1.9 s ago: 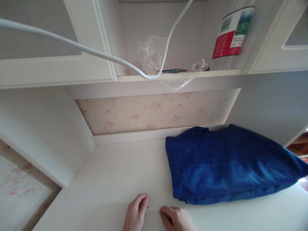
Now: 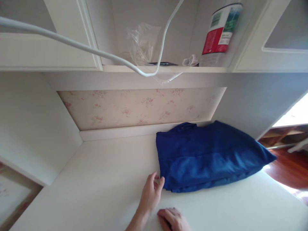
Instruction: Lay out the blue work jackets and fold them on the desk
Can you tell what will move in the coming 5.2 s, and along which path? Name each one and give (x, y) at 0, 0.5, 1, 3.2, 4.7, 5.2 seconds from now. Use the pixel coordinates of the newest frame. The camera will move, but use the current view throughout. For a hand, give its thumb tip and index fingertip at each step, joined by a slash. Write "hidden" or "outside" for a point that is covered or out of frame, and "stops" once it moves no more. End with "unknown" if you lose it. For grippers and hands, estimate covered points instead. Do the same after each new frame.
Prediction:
blue work jacket with reflective stripes: (209, 157) (188, 174) (152, 197) (97, 224) (110, 200) (110, 200)
blue work jacket with reflective stripes: hidden (230, 152) (230, 152) (230, 152) (230, 152) (226, 172)
left hand: (161, 178)/(159, 174) (137, 195)/(136, 192) (95, 192)/(91, 189) (111, 208)/(115, 203) unknown

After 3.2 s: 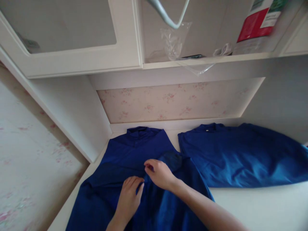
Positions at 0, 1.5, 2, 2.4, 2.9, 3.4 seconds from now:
blue work jacket with reflective stripes: (140, 189) (147, 174) stops
blue work jacket with reflective stripes: (241, 156) (241, 156) (265, 161) (258, 176) (249, 196) (224, 166)
right hand: (145, 173)/(142, 170) (217, 178)/(211, 167) (279, 190)/(270, 192) unknown

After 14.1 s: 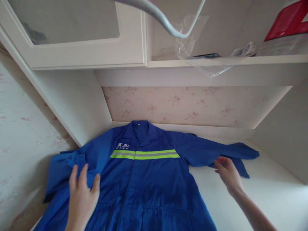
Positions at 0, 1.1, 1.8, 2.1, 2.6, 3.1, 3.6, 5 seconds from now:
blue work jacket with reflective stripes: (142, 186) (142, 186) (142, 186) (142, 186) (142, 186) (142, 186) (142, 186) (140, 179)
left hand: (103, 176)/(97, 162) (159, 167)/(160, 167) (171, 164)/(162, 171) (171, 165)/(163, 172) (173, 165)/(165, 172) (174, 165)/(166, 173) (174, 165)/(167, 174) (202, 230)/(195, 224)
right hand: (213, 161)/(217, 159) (180, 166)/(178, 166) (193, 162)/(192, 163) (193, 162)/(191, 163) (193, 163)/(190, 165) (190, 164)/(188, 167) (190, 165)/(187, 168) (201, 158)/(203, 162)

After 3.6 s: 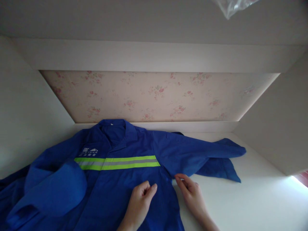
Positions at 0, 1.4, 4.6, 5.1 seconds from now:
blue work jacket with reflective stripes: (108, 196) (104, 213) (148, 196) (144, 186)
left hand: (156, 183)/(146, 197) outside outside/(14, 214) unknown
right hand: (177, 177)/(174, 179) (190, 165)/(193, 170) (156, 130)/(159, 128) (156, 114)/(156, 113)

